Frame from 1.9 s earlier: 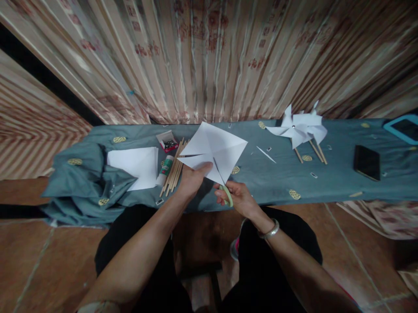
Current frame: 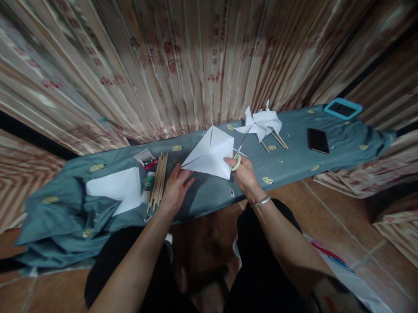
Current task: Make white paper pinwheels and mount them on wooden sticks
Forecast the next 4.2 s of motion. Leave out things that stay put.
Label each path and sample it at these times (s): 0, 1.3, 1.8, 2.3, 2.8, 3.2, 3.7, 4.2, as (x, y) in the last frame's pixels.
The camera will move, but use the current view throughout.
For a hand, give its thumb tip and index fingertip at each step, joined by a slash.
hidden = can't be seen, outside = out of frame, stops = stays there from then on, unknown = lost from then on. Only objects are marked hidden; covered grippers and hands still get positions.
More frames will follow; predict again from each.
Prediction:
white paper square with diagonal slits: (211, 154) (174, 151) (177, 153) (176, 154) (175, 154) (178, 155) (182, 157) (182, 157)
green-handled scissors: (238, 153) (204, 195) (203, 193) stops
left hand: (191, 171)/(186, 164) (162, 155)/(161, 151) (167, 157)/(165, 153) (166, 158)/(164, 155) (165, 158)/(163, 154) (168, 160)/(166, 156) (171, 161)/(168, 158) (172, 162)/(168, 157)
right hand: (224, 158)/(227, 158) (199, 203)/(196, 202) (197, 203)/(195, 202) (197, 203)/(196, 201) stops

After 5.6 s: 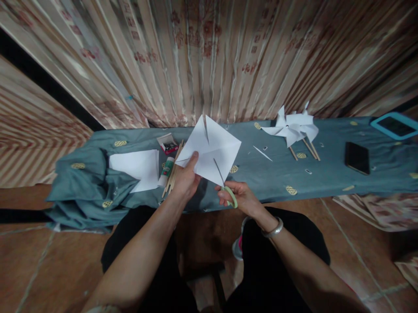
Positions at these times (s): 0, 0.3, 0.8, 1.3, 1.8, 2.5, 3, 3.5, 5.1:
white paper square with diagonal slits: (209, 150) (210, 150) (211, 152) (210, 152) (197, 149) (222, 180) (224, 155) (193, 147) hidden
green-handled scissors: (225, 185) (225, 185) (226, 185) (224, 186) (245, 184) (252, 169) (250, 157) (231, 169) (220, 185)
left hand: (200, 152)/(195, 146) (201, 152)/(197, 147) (202, 152)/(198, 147) (200, 152)/(197, 146) (187, 150)/(184, 144) (211, 161)/(213, 163) (230, 174)/(224, 164) (201, 159)/(191, 148) unknown
right hand: (217, 193)/(216, 194) (218, 192)/(217, 195) (218, 192)/(219, 194) (216, 194)/(216, 195) (242, 191)/(234, 191) (239, 180)/(239, 171) (233, 162)/(238, 160) (223, 172)/(220, 174) (215, 195)/(214, 196)

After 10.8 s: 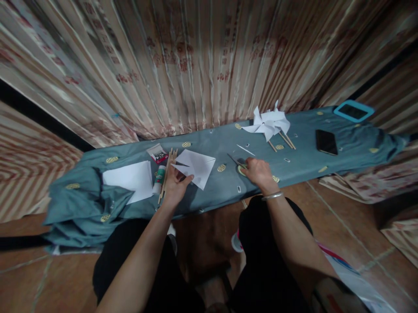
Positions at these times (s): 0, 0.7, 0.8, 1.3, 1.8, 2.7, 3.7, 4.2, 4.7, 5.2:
white paper square with diagonal slits: (195, 167) (193, 169) (192, 168) (192, 169) (201, 174) stops
green and white glue stick: (159, 177) (159, 177) (159, 177) (159, 177) (159, 177) (159, 177) (160, 178) (153, 173) (208, 185) (222, 170)
white glue stick cap: (157, 188) (157, 188) (157, 188) (157, 188) (157, 188) (157, 188) (157, 190) (149, 183) (195, 192) (180, 185)
left hand: (193, 175)/(181, 159) (202, 188)/(202, 177) (206, 189)/(205, 177) (200, 186)/(199, 175) (204, 193)/(202, 180) (193, 190)/(193, 176) (162, 189)/(160, 176) (153, 180)/(147, 172) (204, 194)/(203, 186) (163, 174)/(161, 169)
right hand: (242, 169)/(246, 167) (242, 163)/(245, 162) (236, 161)/(236, 158) (209, 165)/(217, 151) (220, 169)/(221, 157) (207, 179)/(211, 167) (209, 179)/(211, 166) (211, 175)/(212, 164) (204, 184)/(201, 183) (221, 163)/(215, 167)

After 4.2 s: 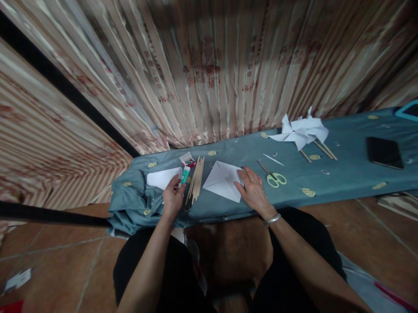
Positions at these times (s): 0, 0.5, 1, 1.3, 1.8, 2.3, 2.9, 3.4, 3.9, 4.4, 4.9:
green and white glue stick: (184, 177) (234, 191) (248, 177) (247, 173) (242, 170) (236, 170) (232, 170) stops
white glue stick cap: (181, 185) (222, 197) (207, 188) (200, 184) (190, 178) stops
left hand: (184, 183)/(180, 175) (230, 200)/(229, 191) (192, 178)/(191, 173) (197, 179)/(194, 169) (236, 201)/(235, 185) stops
right hand: (237, 182)/(237, 171) (231, 189)/(227, 189) (248, 170)/(241, 174) (246, 172)/(246, 175) (241, 168)/(239, 172) (230, 175)/(233, 173) (226, 175)/(230, 174) (223, 175)/(228, 175) (222, 177)/(227, 177) (224, 177)/(228, 178) (226, 177)/(230, 177)

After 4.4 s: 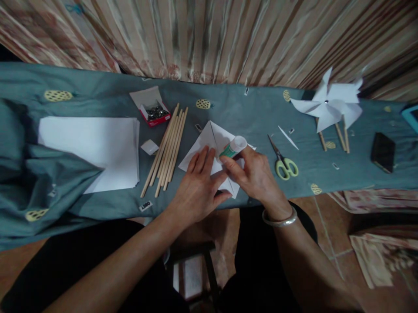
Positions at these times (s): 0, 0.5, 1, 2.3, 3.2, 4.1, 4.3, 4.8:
green and white glue stick: (232, 149) (235, 148) (236, 146) (257, 150) (250, 160) (236, 168) stops
white glue stick cap: (150, 147) (150, 147) (150, 147) (150, 147) (148, 145) (203, 175) (203, 176) (203, 179)
left hand: (227, 194)/(227, 173) (227, 193)/(229, 171) (227, 194)/(229, 172) (226, 194)/(230, 171) (156, 152)/(160, 135) (204, 183)/(205, 166) (205, 184)/(205, 169) (204, 185)/(205, 169)
right hand: (221, 158)/(226, 158) (224, 158)/(228, 157) (225, 155)/(230, 154) (254, 148)/(246, 152) (257, 157)/(245, 156) (241, 173)/(231, 164) stops

